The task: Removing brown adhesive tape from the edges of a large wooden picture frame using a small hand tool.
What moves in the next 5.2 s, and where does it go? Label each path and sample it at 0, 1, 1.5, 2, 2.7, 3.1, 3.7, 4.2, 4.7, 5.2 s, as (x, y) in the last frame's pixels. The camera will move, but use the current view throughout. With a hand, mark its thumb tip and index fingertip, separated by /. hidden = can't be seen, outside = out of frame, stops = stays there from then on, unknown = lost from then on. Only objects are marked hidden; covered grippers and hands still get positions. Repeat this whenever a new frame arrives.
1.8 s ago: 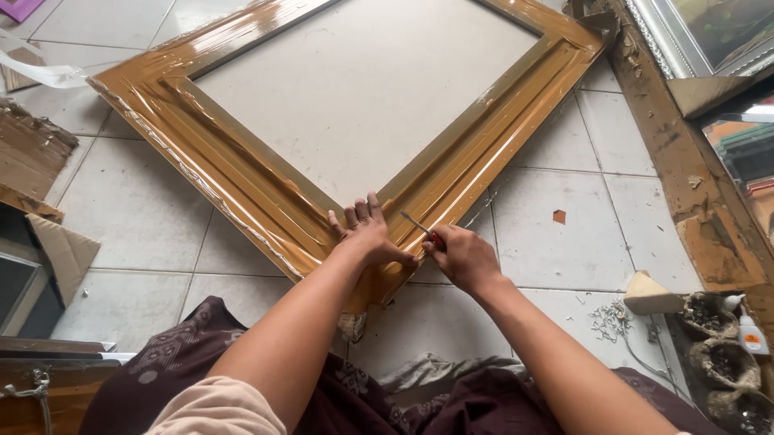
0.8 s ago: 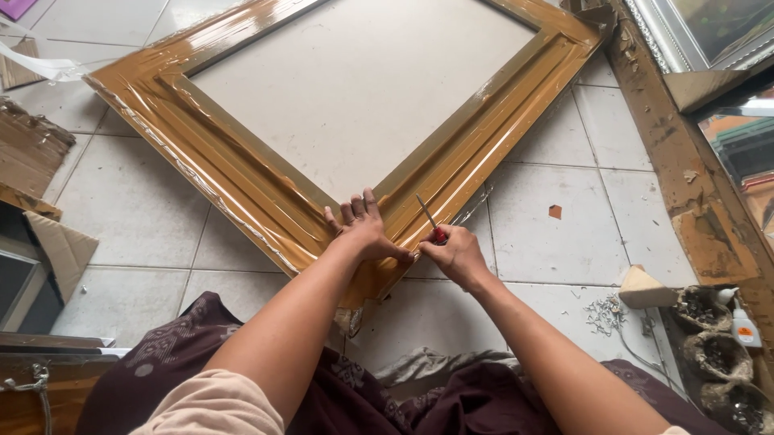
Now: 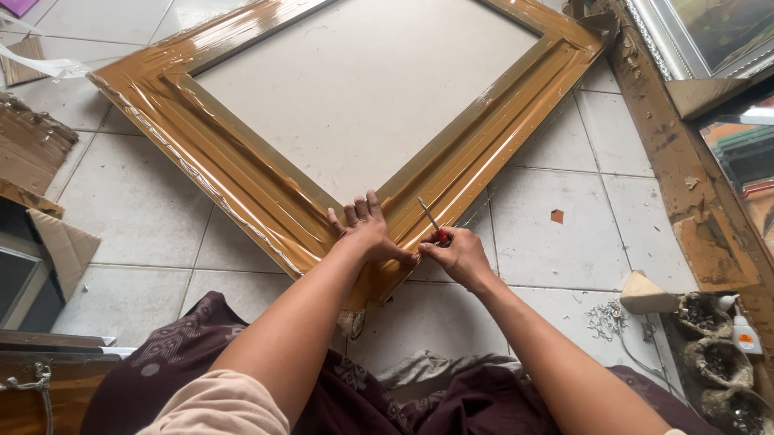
screwdriver with red and black handle: (439, 233) (603, 278) (512, 196) (482, 190) (472, 203) (458, 249) (446, 274) (452, 273) (451, 275) (443, 275)
left hand: (410, 260)/(368, 193) (435, 248)/(378, 192) (428, 262)/(376, 195) (425, 259)/(372, 195) (419, 262)/(373, 192) (390, 232)/(367, 196) (376, 219)/(368, 202) stops
right hand: (420, 249)/(421, 244) (595, 292)/(603, 295) (485, 199)/(493, 195) (456, 191)/(464, 185) (445, 203)/(453, 196) (454, 265)/(464, 258) (456, 281)/(447, 271) (457, 282)/(446, 269) (459, 283)/(447, 268) (448, 294)/(435, 274)

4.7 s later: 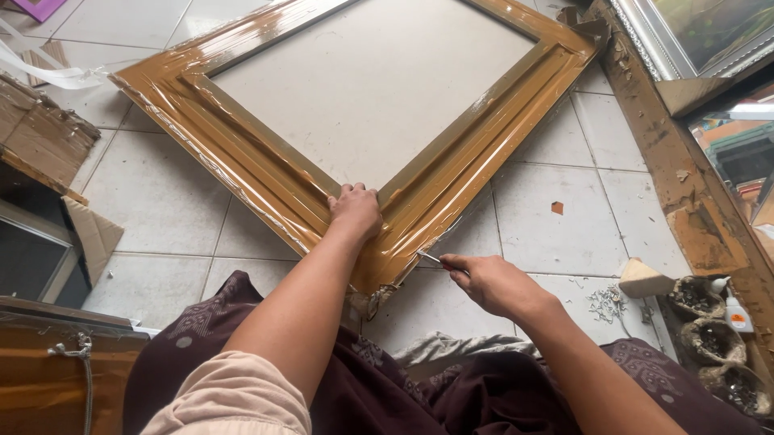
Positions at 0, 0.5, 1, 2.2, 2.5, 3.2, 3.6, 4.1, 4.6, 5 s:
screwdriver with red and black handle: (449, 266) (441, 267) (436, 277) (411, 229) (410, 236) (411, 232) (413, 240) (521, 225) (611, 280) (594, 239)
left hand: (376, 214)/(373, 201) (374, 214)/(374, 202) (377, 211)/(371, 201) (366, 258)/(367, 260) (354, 259)/(354, 258) (370, 286)/(369, 278) (374, 283)/(367, 273) (383, 267)/(385, 260) (404, 261)/(382, 288) (409, 244)/(396, 246)
right hand: (456, 273)/(444, 260) (445, 284)/(433, 267) (437, 286)/(432, 268) (404, 250)/(404, 245) (404, 257)/(409, 255) (400, 248)/(405, 248) (406, 255)/(409, 250) (511, 247)/(516, 238) (588, 304)/(596, 292) (573, 249)/(576, 248)

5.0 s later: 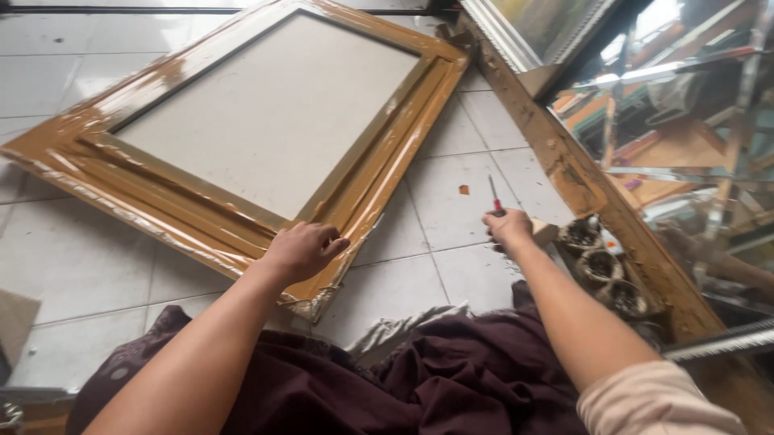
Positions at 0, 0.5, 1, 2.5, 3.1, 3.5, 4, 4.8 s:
large picture frame with brown tape: (285, 99) (286, 110) (271, 113) (284, 91) (279, 83) stops
screwdriver with red and black handle: (498, 207) (403, 221) (396, 219) (444, 224) (435, 230) (444, 228) (445, 227) (435, 243)
left hand: (344, 241)/(335, 248) (287, 270)/(278, 225) (295, 272)/(283, 239) (384, 256)/(374, 240) (369, 280)/(366, 239) stops
right hand: (485, 219)/(488, 218) (389, 224)/(403, 221) (384, 222)/(394, 210) (449, 234)/(450, 226) (438, 225)/(435, 230) (444, 226)/(443, 232) (445, 228)/(446, 232) (434, 241)/(439, 259)

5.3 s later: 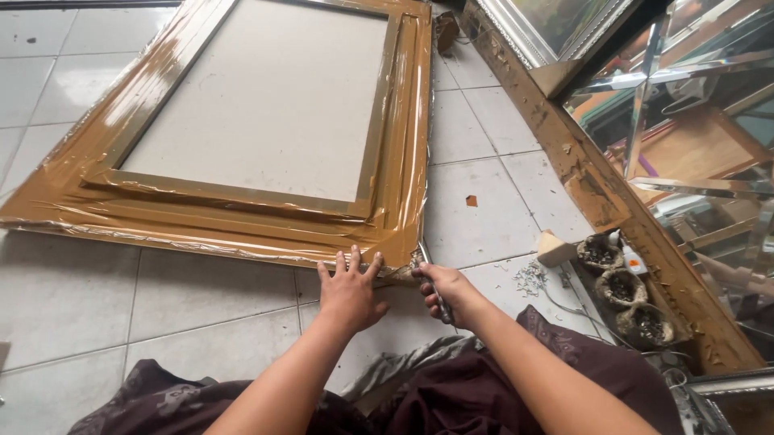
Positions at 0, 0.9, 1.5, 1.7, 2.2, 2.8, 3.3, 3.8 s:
screwdriver with red and black handle: (433, 275) (437, 278) (420, 275) (404, 277) (432, 270) (417, 275) (431, 246) (429, 227)
left hand: (384, 307)/(378, 256) (379, 309)/(380, 256) (382, 317)/(383, 265) (383, 317)/(382, 264) (384, 314)/(384, 262) (382, 314)/(384, 261) (382, 309)/(381, 263) (382, 299)/(384, 273)
right hand: (425, 261)/(417, 272) (430, 270)/(417, 274) (421, 267)/(413, 286) (421, 253)/(407, 261) (437, 261)/(430, 267) (422, 259)/(413, 266) (419, 237)/(423, 244) (415, 245)/(420, 242)

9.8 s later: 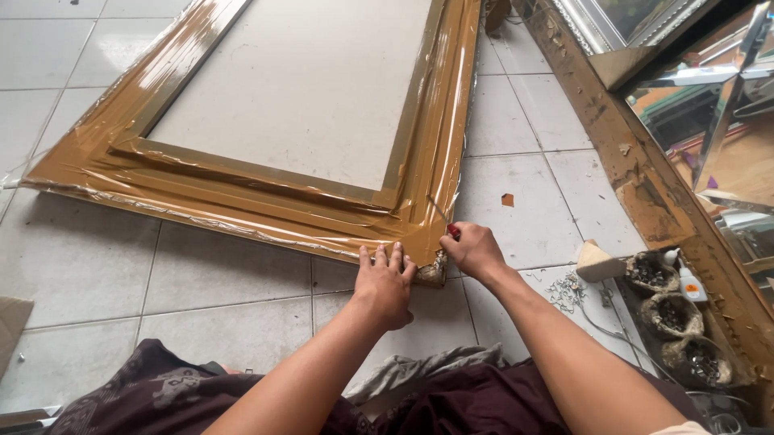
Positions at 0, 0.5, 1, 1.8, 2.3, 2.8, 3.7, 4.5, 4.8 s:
screwdriver with red and black handle: (452, 230) (456, 227) (463, 226) (460, 230) (464, 223) (460, 227) (556, 253) (483, 267) (483, 265)
left hand: (409, 319)/(407, 262) (409, 319)/(407, 262) (409, 319)/(407, 262) (408, 317)/(407, 262) (408, 318)/(406, 262) (408, 318)/(406, 263) (412, 314)/(408, 260) (414, 304)/(412, 253) (412, 302)/(412, 253)
right hand: (443, 241)/(453, 252) (447, 241)/(451, 253) (449, 243)/(448, 238) (449, 252)/(453, 254) (450, 235)/(454, 233) (445, 235)/(454, 243) (547, 273)/(567, 274) (483, 270)/(478, 263) (486, 267)/(476, 259)

